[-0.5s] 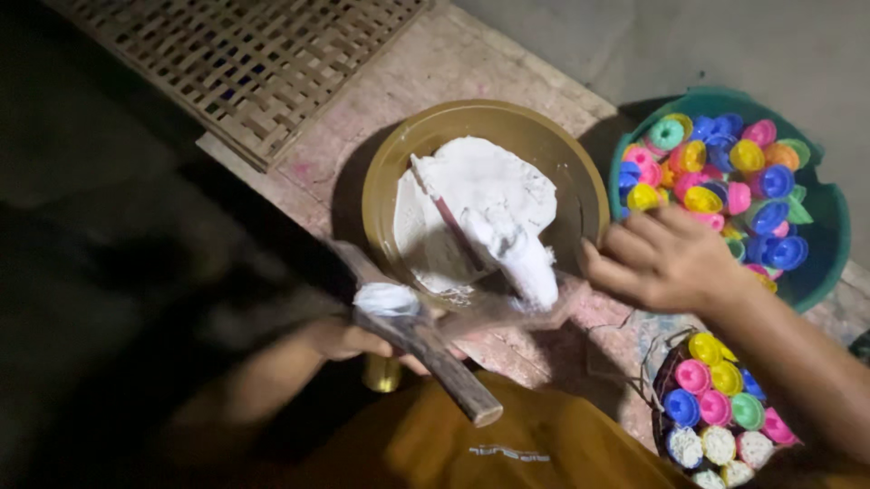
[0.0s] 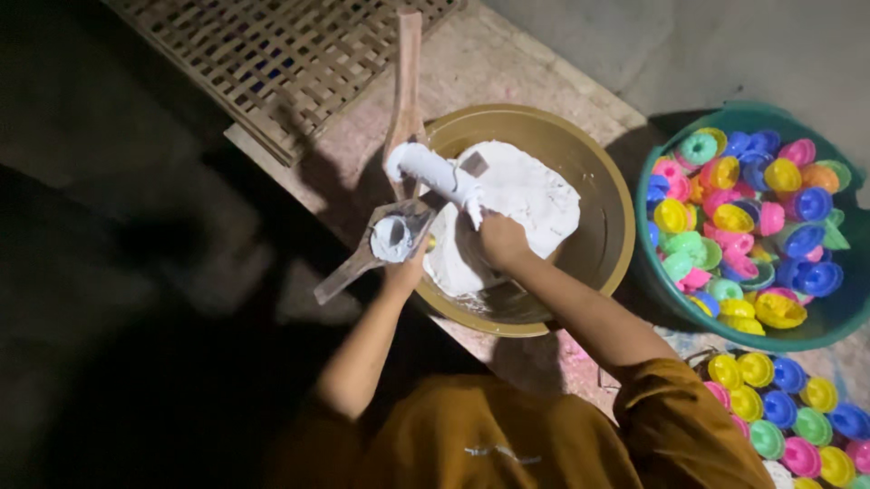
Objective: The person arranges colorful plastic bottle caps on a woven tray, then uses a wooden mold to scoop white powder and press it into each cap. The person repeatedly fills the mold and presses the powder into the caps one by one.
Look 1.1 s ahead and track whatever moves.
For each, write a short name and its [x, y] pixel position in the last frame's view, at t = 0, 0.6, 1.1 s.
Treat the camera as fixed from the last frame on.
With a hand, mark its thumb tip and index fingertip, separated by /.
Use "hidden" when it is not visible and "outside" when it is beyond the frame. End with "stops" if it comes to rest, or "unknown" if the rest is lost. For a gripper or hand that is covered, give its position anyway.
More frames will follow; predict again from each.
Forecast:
wooden dough press with brass cylinder: [404, 217] [395, 212] [417, 202]
right hand: [469, 224]/[482, 222] [477, 204]/[480, 207] [565, 270]/[547, 246]

